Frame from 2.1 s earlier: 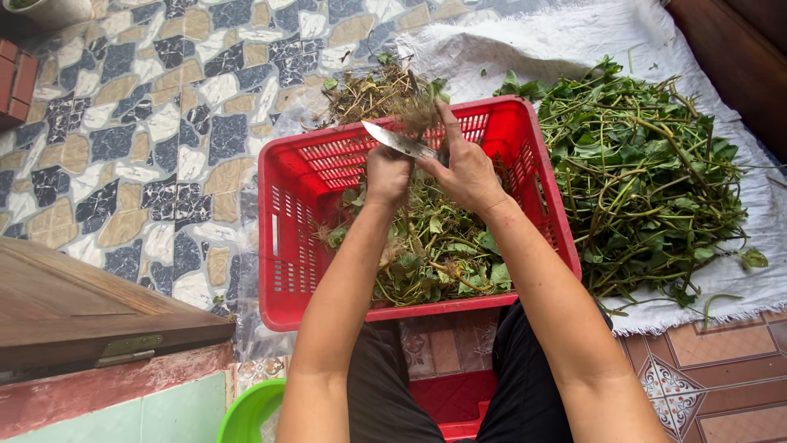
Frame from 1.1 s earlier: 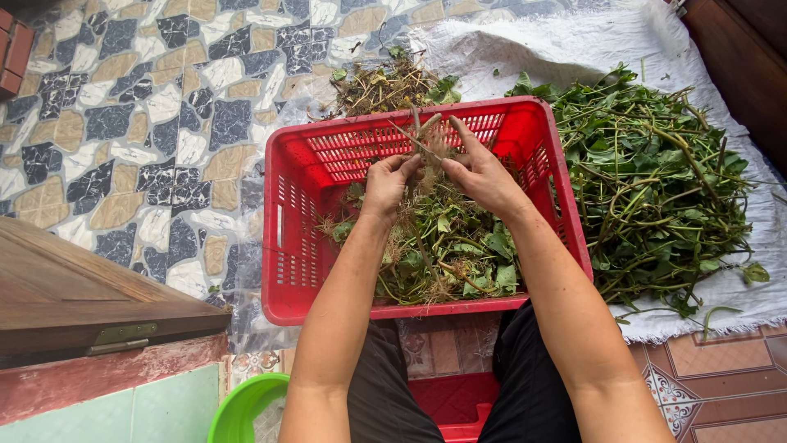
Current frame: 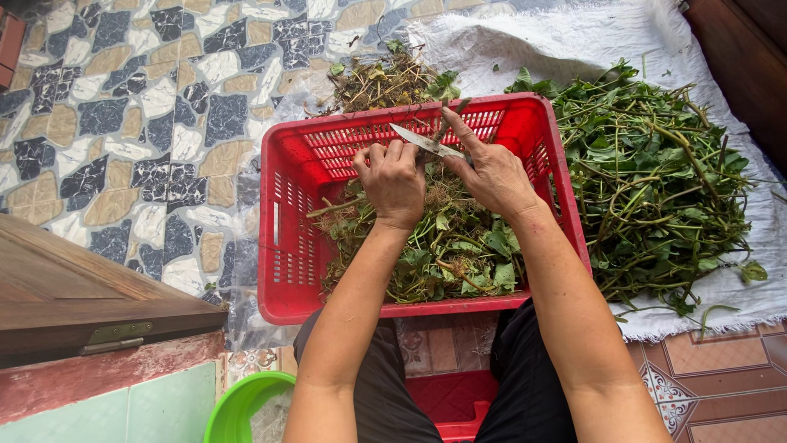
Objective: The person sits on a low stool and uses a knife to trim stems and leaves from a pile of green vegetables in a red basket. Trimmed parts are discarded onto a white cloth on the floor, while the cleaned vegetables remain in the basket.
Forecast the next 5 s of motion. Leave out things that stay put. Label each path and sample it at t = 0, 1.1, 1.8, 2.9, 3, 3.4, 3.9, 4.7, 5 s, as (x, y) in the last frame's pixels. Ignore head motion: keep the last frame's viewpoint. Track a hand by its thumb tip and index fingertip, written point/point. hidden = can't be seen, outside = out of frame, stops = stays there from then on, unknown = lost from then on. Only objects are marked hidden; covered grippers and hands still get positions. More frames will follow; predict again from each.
kitchen knife with black handle: (430, 144) (418, 156) (433, 138) (458, 120) (497, 101) (424, 147) (490, 82) (425, 142) (420, 137)
thick bare stem with root tufts: (439, 133) (445, 148) (427, 135) (445, 146) (449, 147) (427, 139) (437, 146) (440, 133) (444, 128)
left hand: (414, 160)/(413, 149) (433, 168)/(433, 162) (402, 160)/(407, 154) (437, 165)/(443, 159) (433, 169)/(441, 165) (411, 161)/(416, 157) (419, 167)/(423, 166) (425, 160)/(422, 162) (433, 163)/(429, 160)
right hand: (446, 163)/(449, 109) (442, 165)/(452, 150) (452, 156)/(472, 109) (467, 129)/(465, 122) (494, 113)/(494, 109) (445, 165)/(454, 114) (495, 107)/(491, 90) (442, 160)/(464, 112) (436, 156)/(442, 123)

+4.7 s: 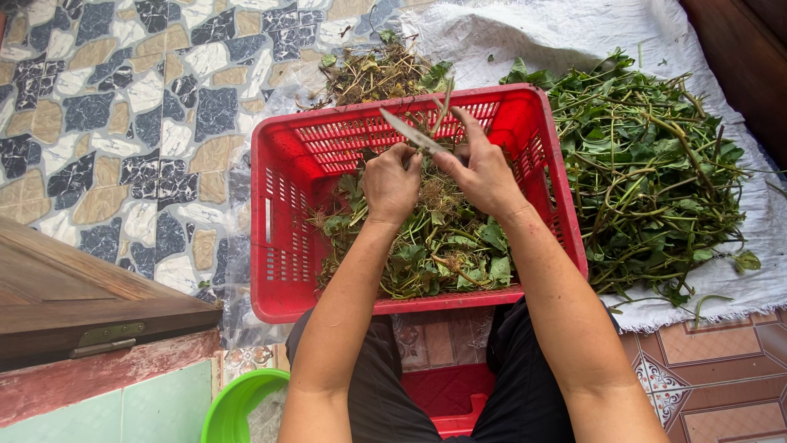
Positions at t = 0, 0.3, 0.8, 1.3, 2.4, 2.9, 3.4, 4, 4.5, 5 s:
kitchen knife with black handle: (418, 137) (414, 132) (470, 84) (420, 138) (405, 153) (432, 125) (489, 111) (416, 154) (439, 107) (409, 149)
thick bare stem with root tufts: (433, 128) (435, 123) (436, 138) (417, 87) (447, 145) (484, 124) (652, 207) stops
short green stem piece: hidden hidden hidden hidden hidden hidden (381, 122) (370, 137) (384, 151) (391, 148)
left hand: (419, 154)/(416, 157) (427, 158)/(422, 155) (418, 159)/(418, 162) (388, 142)/(400, 152) (405, 160)/(415, 167) (411, 168)/(421, 177) (391, 143)/(395, 139) (391, 140)/(391, 142) (409, 148)/(408, 141) (399, 152)/(391, 146)
right hand: (436, 156)/(458, 105) (430, 151)/(435, 117) (483, 106)/(466, 102) (438, 153)/(441, 128) (431, 167)/(448, 111) (451, 145)/(471, 130) (505, 129)/(497, 111) (425, 165)/(424, 133) (445, 131)/(446, 117) (413, 165)/(417, 125)

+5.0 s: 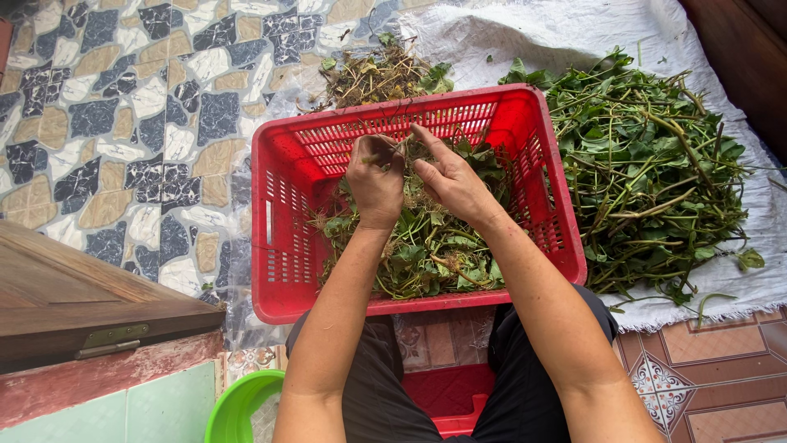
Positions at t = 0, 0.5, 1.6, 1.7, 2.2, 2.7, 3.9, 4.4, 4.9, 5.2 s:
kitchen knife with black handle: (408, 148) (399, 135) (534, 87) (494, 86) (475, 97) (470, 96) (479, 86) (492, 88) (484, 85) (492, 77)
short green stem piece: (391, 148) (393, 169) hidden hidden hidden hidden hidden hidden hidden hidden
long leafy green vine: hidden hidden hidden hidden hidden hidden hidden hidden (431, 212) (407, 133)
left hand: (399, 151)/(391, 146) (405, 158)/(400, 157) (447, 222)/(429, 186) (443, 212)/(439, 192) (441, 170)/(437, 161) (451, 192)/(450, 180) (443, 167)/(439, 167) (448, 185)/(438, 188) (447, 219)/(440, 213) (434, 150)/(428, 144)
right hand: (413, 164)/(416, 124) (422, 154)/(420, 134) (541, 91)/(564, 81) (500, 96)/(529, 80) (483, 115)/(492, 107) (478, 117)/(477, 120) (481, 106)/(485, 103) (496, 102)/(490, 106) (491, 105)/(491, 108) (499, 103)/(492, 100)

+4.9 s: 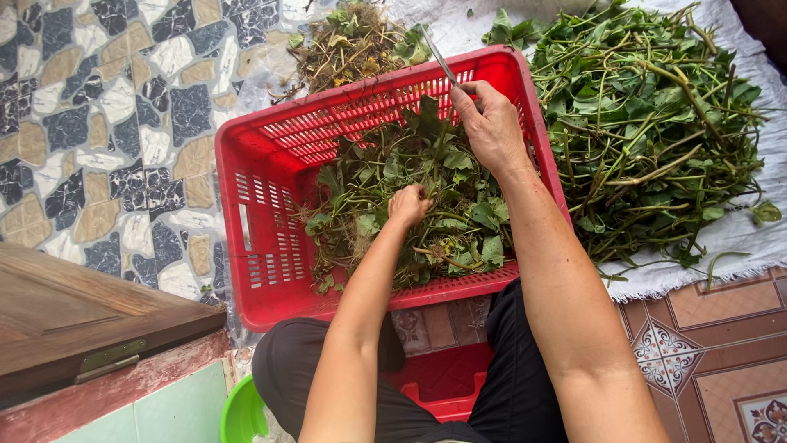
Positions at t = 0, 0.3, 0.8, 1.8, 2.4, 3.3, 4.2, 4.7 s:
kitchen knife with black handle: (445, 66) (449, 58) (424, 119) (442, 102) (465, 73) (476, 67) (433, 109) (410, 131)
long leafy green vine: (416, 197) (378, 119) (382, 135) (441, 124) (463, 114) (389, 116) (384, 105) (373, 101)
left hand: (431, 203)/(425, 197) (408, 135)/(402, 130) (423, 165)/(427, 160) (448, 152)/(445, 148) (435, 155)/(425, 134) (394, 136)/(397, 130) (385, 119)/(394, 110) (382, 122)/(385, 104)
right hand: (453, 88)/(457, 90) (458, 87)/(455, 82) (421, 148)/(424, 122) (435, 127)/(436, 142) (455, 105)/(456, 123) (458, 106)/(461, 107) (406, 123)/(398, 128) (413, 113)/(394, 120)

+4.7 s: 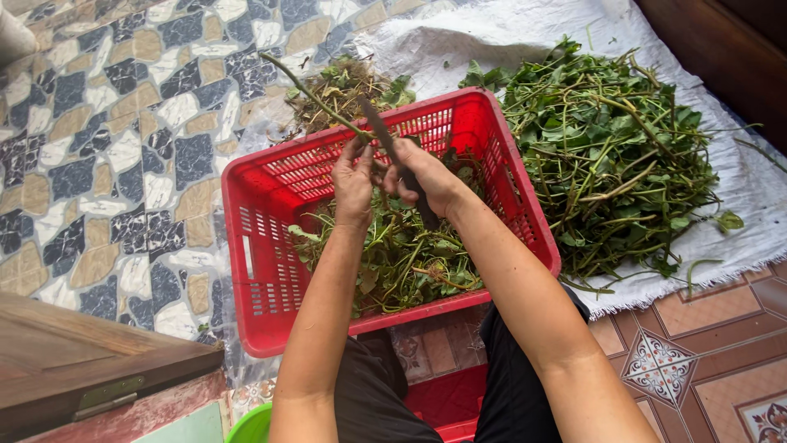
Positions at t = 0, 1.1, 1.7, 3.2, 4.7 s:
kitchen knife with black handle: (393, 155) (471, 67) (401, 125) hidden hidden
long leafy green vine: (359, 132) (391, 146) (428, 151) (426, 147) (404, 147)
left hand: (368, 150)/(370, 134) (397, 172)/(405, 170) (390, 166)/(383, 159) (404, 184)/(413, 171) (414, 158)/(416, 152)
right hand: (394, 138)/(379, 147) (473, 81)/(495, 76) (419, 137)/(416, 145) (419, 141)/(419, 157) (401, 145)/(394, 157)

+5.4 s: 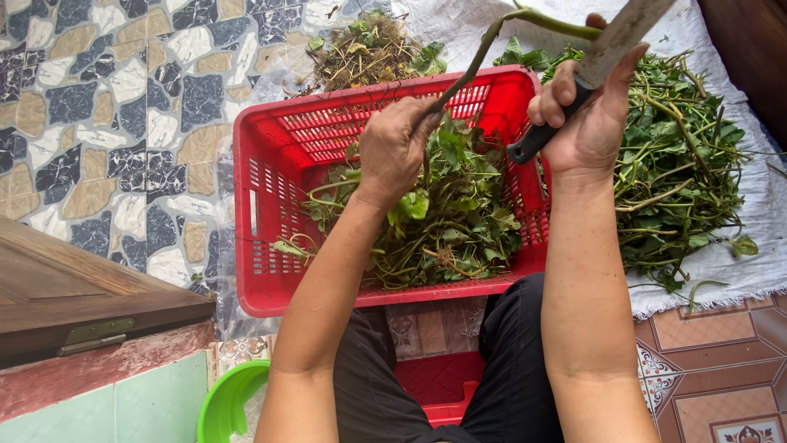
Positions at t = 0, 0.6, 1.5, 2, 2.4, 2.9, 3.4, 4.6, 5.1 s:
kitchen knife with black handle: (598, 68) (433, 131) (502, 78) (553, 57) (561, 57) (556, 54) (553, 60) (550, 64) (533, 55)
long leafy green vine: (449, 96) (459, 120) (430, 110) (471, 125) stops
left hand: (434, 116)/(433, 110) (424, 146)/(427, 139) (445, 95)/(447, 92) (453, 142)/(444, 135) (465, 150)/(455, 125) (449, 131)/(448, 126) (463, 163)/(450, 151) (438, 151)/(440, 151) (463, 157)/(454, 146)
right hand: (648, 63)/(586, 38) (453, 143)/(465, 102) (479, 103)/(474, 90) (514, 77)/(515, 82) (522, 80)/(520, 87) (519, 87)/(515, 93) (518, 88)/(514, 94) (519, 91)/(515, 98) (505, 91)/(507, 99)

